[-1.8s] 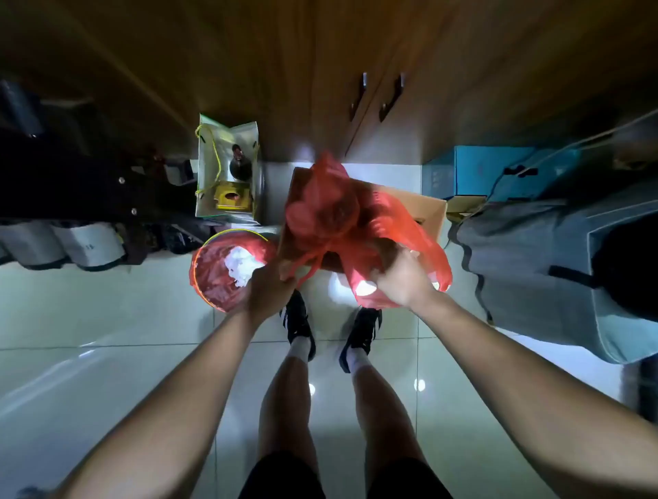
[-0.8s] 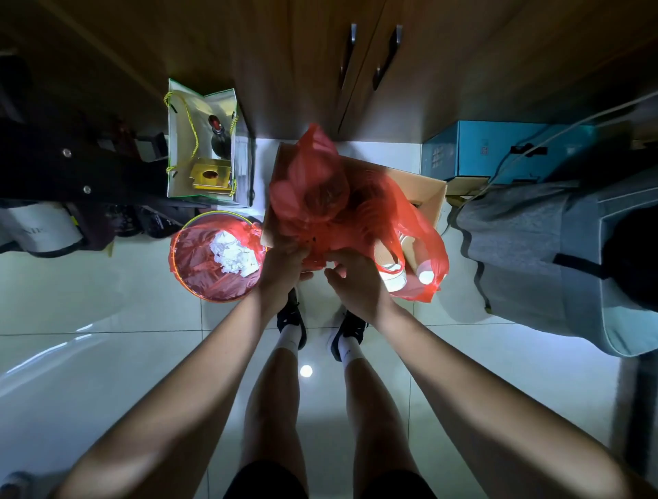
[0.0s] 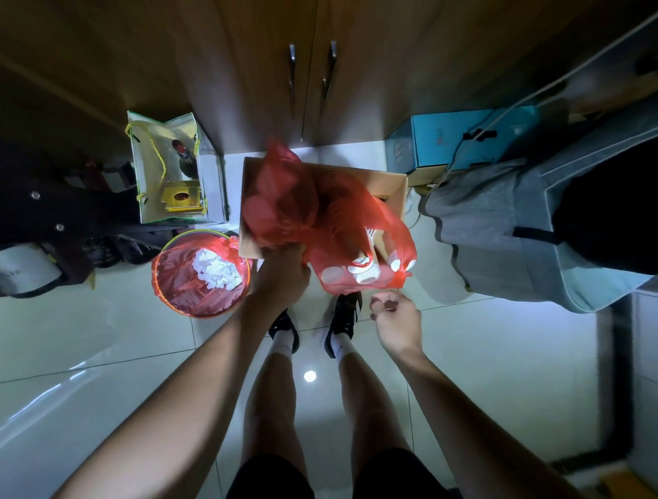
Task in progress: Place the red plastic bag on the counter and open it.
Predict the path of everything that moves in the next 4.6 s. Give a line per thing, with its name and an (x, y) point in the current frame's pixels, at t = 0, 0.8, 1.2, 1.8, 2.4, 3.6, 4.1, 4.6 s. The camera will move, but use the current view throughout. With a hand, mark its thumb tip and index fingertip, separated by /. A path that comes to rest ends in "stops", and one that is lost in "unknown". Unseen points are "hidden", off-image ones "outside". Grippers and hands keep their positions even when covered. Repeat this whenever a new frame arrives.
small red plastic bag of lids: (280, 201) (296, 202) (294, 201) (391, 316) outside outside outside outside
large red plastic bag of paper cups: (360, 235) (365, 237) (360, 235) (458, 329) outside outside outside outside
left hand: (303, 267)/(305, 265) (309, 264)/(315, 263) (303, 256)/(312, 254) (457, 320)/(447, 311) outside unknown
right hand: (377, 305)/(369, 302) (371, 263)/(372, 266) (383, 249)/(387, 262) (547, 352)/(527, 366) outside unknown

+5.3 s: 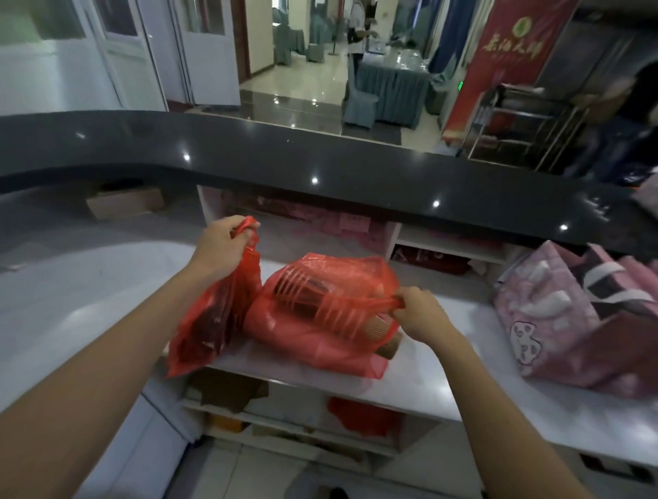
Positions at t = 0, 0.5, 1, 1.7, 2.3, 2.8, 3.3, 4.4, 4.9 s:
small red plastic bag of lids: (218, 314) (212, 283) (197, 241) (176, 250) (168, 260) (150, 259) (138, 258) (136, 259) (141, 267)
large red plastic bag of paper cups: (324, 314) (327, 323) (338, 309) stops
left hand: (247, 229)/(258, 226) (211, 199)/(221, 193) (160, 173)/(169, 167) (123, 243)/(131, 236) (161, 230)/(165, 223) (119, 231)/(118, 231) (119, 229)/(126, 208) (111, 227)/(127, 224) (114, 259)/(124, 253)
right hand: (398, 313)/(393, 317) (331, 282)/(316, 261) (230, 235)/(224, 214) (184, 230)/(189, 203) (186, 238)/(178, 232) (184, 240)/(176, 234) (157, 236)/(157, 219) (150, 237)/(157, 216) (163, 310)/(154, 299)

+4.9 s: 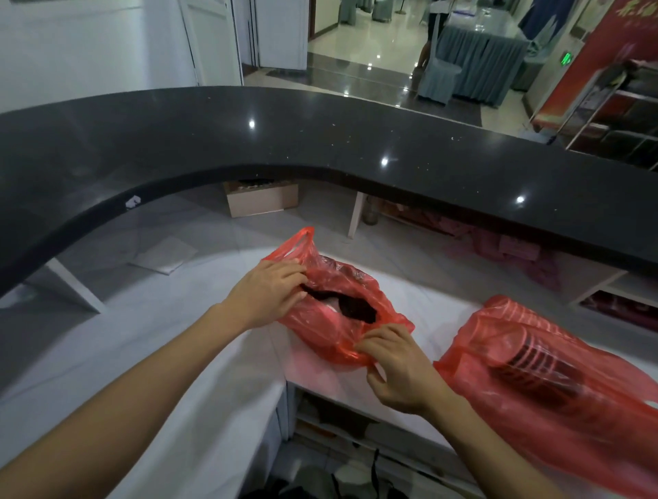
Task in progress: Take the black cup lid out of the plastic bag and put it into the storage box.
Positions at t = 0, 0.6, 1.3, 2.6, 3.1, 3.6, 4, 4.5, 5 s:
small red plastic bag of lids: (334, 307) (325, 312) (327, 293) (336, 329) (335, 323) (334, 322) (324, 311) stops
stack of black cup lids: (355, 308) (355, 308) (355, 308) (317, 261) (308, 262) (327, 254) (302, 315) outside hidden
left hand: (302, 292)/(303, 281) (295, 331)/(299, 294) (312, 286)/(309, 241) (316, 306)/(298, 261) (291, 302)/(286, 274) (286, 281)/(277, 260) (259, 321)/(251, 306) outside unknown
right hand: (373, 371)/(357, 353) (338, 360)/(333, 333) (347, 283)/(345, 249) (325, 279)/(328, 251) (294, 279)/(307, 259) (312, 258)/(308, 244) (285, 294)/(271, 283) outside/(109, 488) outside

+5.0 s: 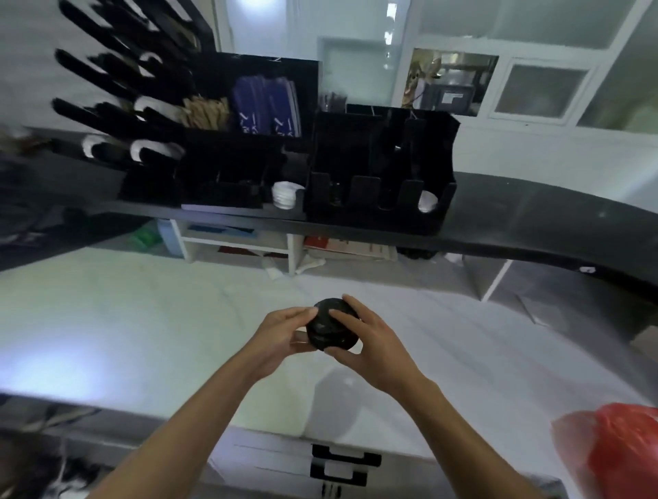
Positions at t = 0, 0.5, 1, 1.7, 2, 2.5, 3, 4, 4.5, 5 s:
stack of black cup lids: (333, 324) (339, 229) (344, 151) (333, 176) (335, 178) (336, 183) (338, 183) (339, 178) (333, 175) (336, 179)
left hand: (318, 312)/(325, 316) (304, 233)/(313, 231) (321, 185)/(324, 166) (313, 191)/(319, 178) (313, 189)/(319, 177) (314, 191)/(320, 181) (313, 193)/(319, 184) (312, 195)/(318, 189) (314, 192)/(321, 178) (390, 252)/(402, 242)
right hand: (329, 350)/(332, 310) (335, 251)/(341, 218) (341, 166)/(346, 139) (332, 186)/(335, 167) (338, 187)/(329, 173) (347, 185)/(325, 182) (343, 175)/(329, 174) (335, 192)/(337, 184) (340, 187)/(338, 167) (420, 267)/(424, 254)

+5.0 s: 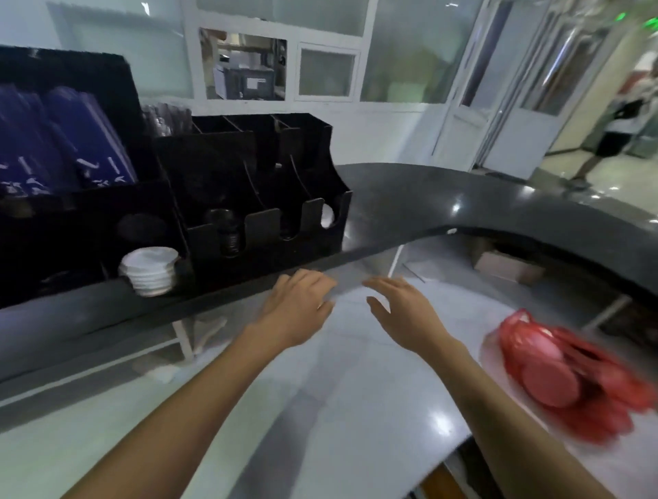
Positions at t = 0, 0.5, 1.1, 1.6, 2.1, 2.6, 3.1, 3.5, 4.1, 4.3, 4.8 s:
small red plastic bag of lids: (565, 376) (565, 376) (579, 376) (573, 369) (582, 371) (596, 366) (615, 364) (645, 370) stops
stack of black cup lids: hidden hidden hidden hidden (596, 380) (587, 376) (594, 365) (602, 342) (569, 322) (545, 339) (478, 350)
left hand: (333, 295)/(335, 276) (526, 361)/(526, 347) (581, 369)/(578, 347) (552, 371)/(570, 364) (552, 379)/(561, 381) (565, 398)/(571, 393) (576, 394)/(578, 385) (574, 335)/(573, 324) (545, 315)/(543, 321) (521, 329)/(517, 335) (448, 343)/(453, 345)
right hand: (371, 298)/(364, 281) (583, 398)/(573, 374) (615, 373)/(605, 350) (592, 399)/(586, 375) (592, 414)/(592, 393) (578, 382)/(588, 374) (597, 381)/(598, 361) (618, 352)/(621, 326) (572, 344)/(573, 309) (553, 360)/(543, 328) (483, 374)/(470, 342)

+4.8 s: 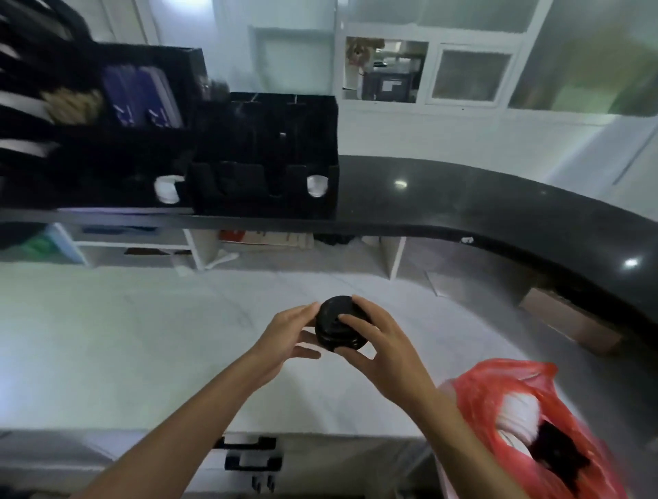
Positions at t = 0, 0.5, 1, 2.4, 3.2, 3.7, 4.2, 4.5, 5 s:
stack of black cup lids: (341, 323) (268, 207) (276, 140) (279, 177) (278, 182) (281, 181) (281, 181) (281, 181) hidden
left hand: (318, 304)/(333, 315) (219, 235)/(225, 221) (238, 179)/(243, 152) (245, 185)/(249, 166) (246, 185)/(250, 164) (245, 197)/(251, 175) (298, 254)/(309, 241) (368, 300)/(378, 283) (505, 442)/(514, 431)
right hand: (341, 349)/(341, 314) (261, 226)/(266, 198) (264, 151)/(274, 128) (280, 180)/(272, 174) (280, 176)/(280, 182) (292, 166)/(287, 160) (328, 247)/(328, 234) (397, 304)/(397, 289) (584, 495)/(580, 459)

